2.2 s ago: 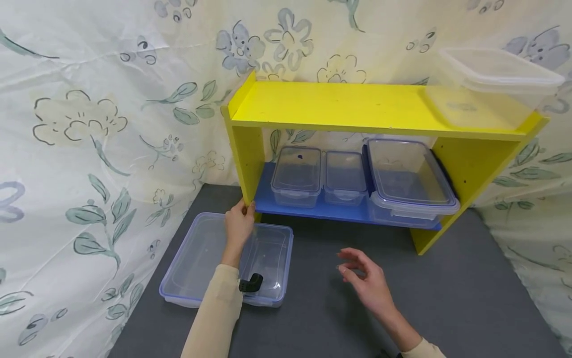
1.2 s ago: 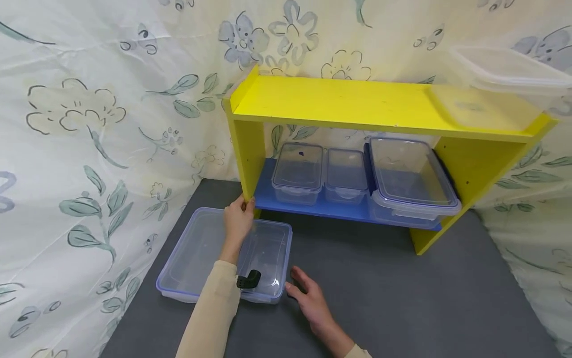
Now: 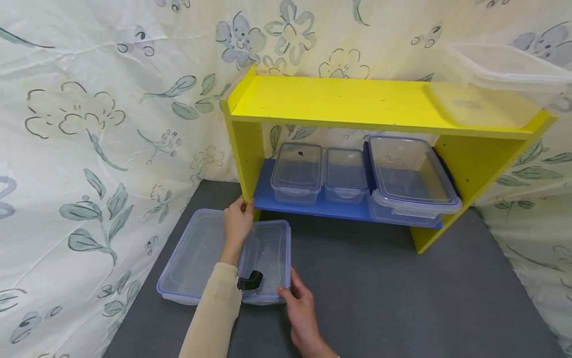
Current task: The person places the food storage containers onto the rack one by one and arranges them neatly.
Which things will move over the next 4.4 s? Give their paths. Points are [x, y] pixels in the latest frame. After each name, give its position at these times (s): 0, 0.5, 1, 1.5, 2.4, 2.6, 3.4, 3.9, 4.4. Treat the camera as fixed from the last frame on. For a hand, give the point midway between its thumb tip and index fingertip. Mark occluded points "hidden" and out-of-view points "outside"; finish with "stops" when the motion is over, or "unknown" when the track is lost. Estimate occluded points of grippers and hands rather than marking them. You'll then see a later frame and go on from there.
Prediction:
medium clear container with blue-rimmed lid: [265, 261] [274, 264] [291, 269] [302, 270] [321, 270] [330, 265] [360, 243] [382, 228] [402, 206]
right hand: [284, 276] [300, 275] [320, 282] [335, 286] [360, 294] [370, 294] [405, 281] [430, 274] [453, 260]

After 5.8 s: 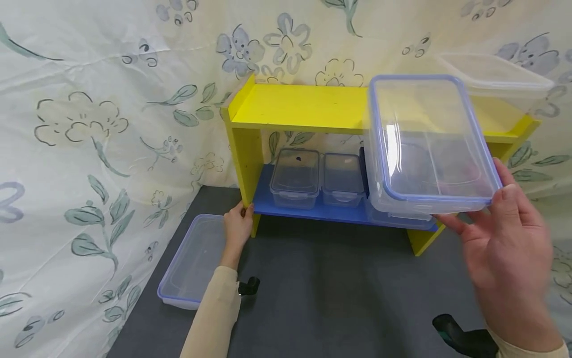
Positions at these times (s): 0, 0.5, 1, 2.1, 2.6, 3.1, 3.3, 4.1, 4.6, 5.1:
medium clear container with blue-rimmed lid: [426, 149] [425, 127] [420, 115] [413, 102] [410, 100] [407, 99] [408, 96] [405, 92] stops
right hand: [499, 174] [496, 138] [485, 111] [478, 91] [466, 87] [452, 91] [453, 88] [440, 84] [440, 81] [458, 87]

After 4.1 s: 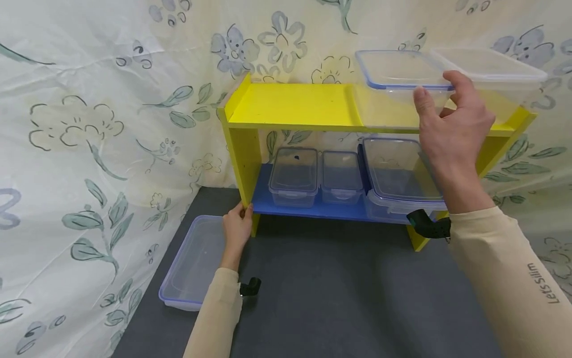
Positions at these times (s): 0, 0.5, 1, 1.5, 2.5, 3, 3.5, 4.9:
left hand: [252, 209] [252, 208] [253, 208] [253, 207] [253, 208] [252, 208] [245, 208] [167, 266]
right hand: [435, 79] [434, 77] [453, 82] [455, 134] [453, 205] [441, 217] stops

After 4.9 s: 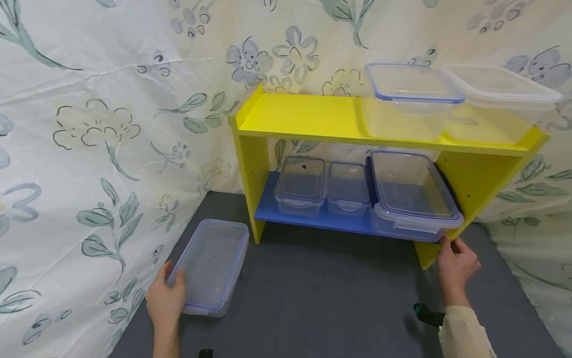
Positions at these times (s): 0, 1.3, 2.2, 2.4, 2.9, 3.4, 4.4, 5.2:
large clear container with blue-rimmed lid: [210, 267] [216, 269] [220, 275] [218, 277] [220, 273] [220, 264] [232, 245] [243, 215]
left hand: [174, 267] [180, 282] [184, 289] [181, 289] [179, 291] [172, 290] [184, 279] [185, 258]

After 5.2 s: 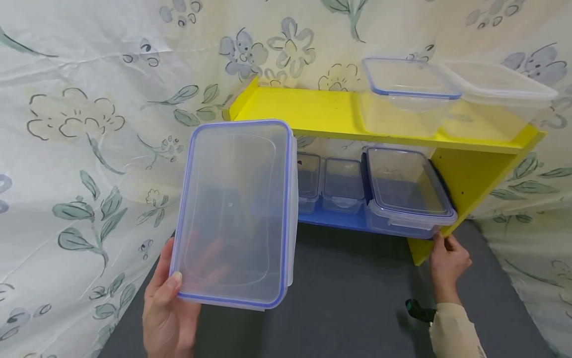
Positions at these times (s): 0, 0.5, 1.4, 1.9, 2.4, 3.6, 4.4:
large clear container with blue-rimmed lid: [237, 212] [241, 194] [253, 170] [253, 164] [250, 155] [261, 132] [274, 116]
left hand: [177, 256] [177, 238] [189, 212] [189, 201] [178, 184] [189, 131] [209, 95]

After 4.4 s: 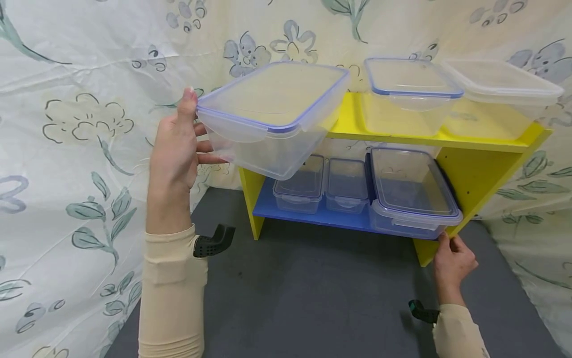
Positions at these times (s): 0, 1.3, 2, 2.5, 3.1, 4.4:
large clear container with blue-rimmed lid: [275, 117] [291, 112] [294, 105] [296, 100] [298, 95] [299, 93]
left hand: [211, 97] [232, 91] [247, 87] [255, 82] [261, 76] [264, 77]
right hand: [446, 233] [449, 230] [450, 230] [449, 230] [449, 230] [450, 245]

